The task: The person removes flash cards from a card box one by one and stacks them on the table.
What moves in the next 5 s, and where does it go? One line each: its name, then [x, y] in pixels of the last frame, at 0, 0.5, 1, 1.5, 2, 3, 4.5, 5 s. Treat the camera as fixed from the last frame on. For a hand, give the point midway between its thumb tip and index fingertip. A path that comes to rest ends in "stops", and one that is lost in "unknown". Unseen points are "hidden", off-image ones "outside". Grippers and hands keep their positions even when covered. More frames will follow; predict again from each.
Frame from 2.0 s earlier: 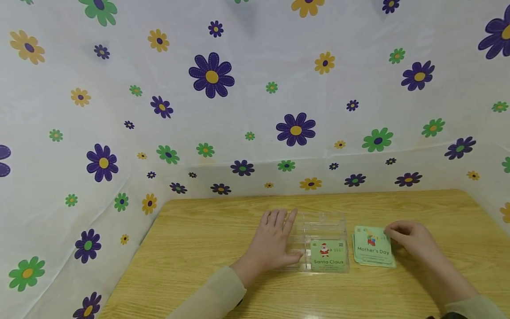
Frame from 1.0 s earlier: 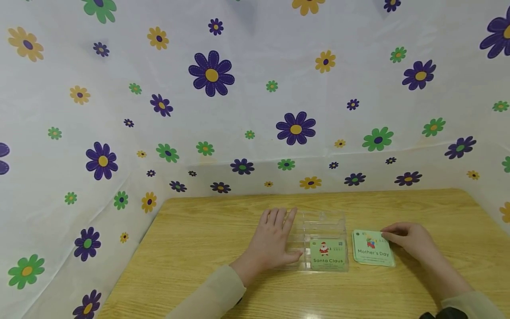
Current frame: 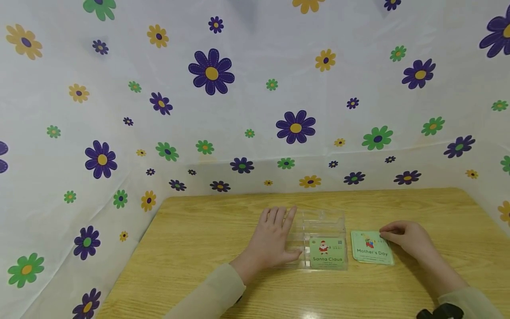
right hand: [366, 227] [366, 225] [365, 222] [364, 219] [360, 218] [350, 222] [336, 230] [335, 232]

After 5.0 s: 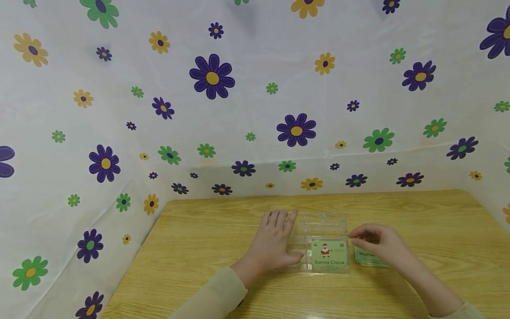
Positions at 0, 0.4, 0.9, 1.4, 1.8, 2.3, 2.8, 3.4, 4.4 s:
right hand: [337, 235] [335, 236] [333, 238] [332, 239] [331, 240] [329, 241] [329, 241] [329, 240] [330, 236]

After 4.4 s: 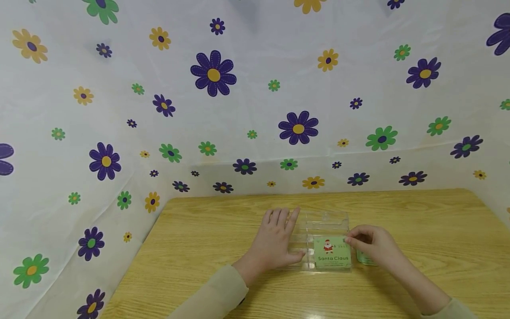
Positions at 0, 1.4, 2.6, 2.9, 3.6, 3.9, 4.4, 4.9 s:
green Santa Claus flash card: [332, 251] [336, 245] [348, 241] [352, 240] [361, 240] [366, 238] [371, 239] [375, 239]
right hand: [331, 235] [335, 229] [346, 225] [350, 224] [360, 222] [364, 221] [369, 221] [372, 221]

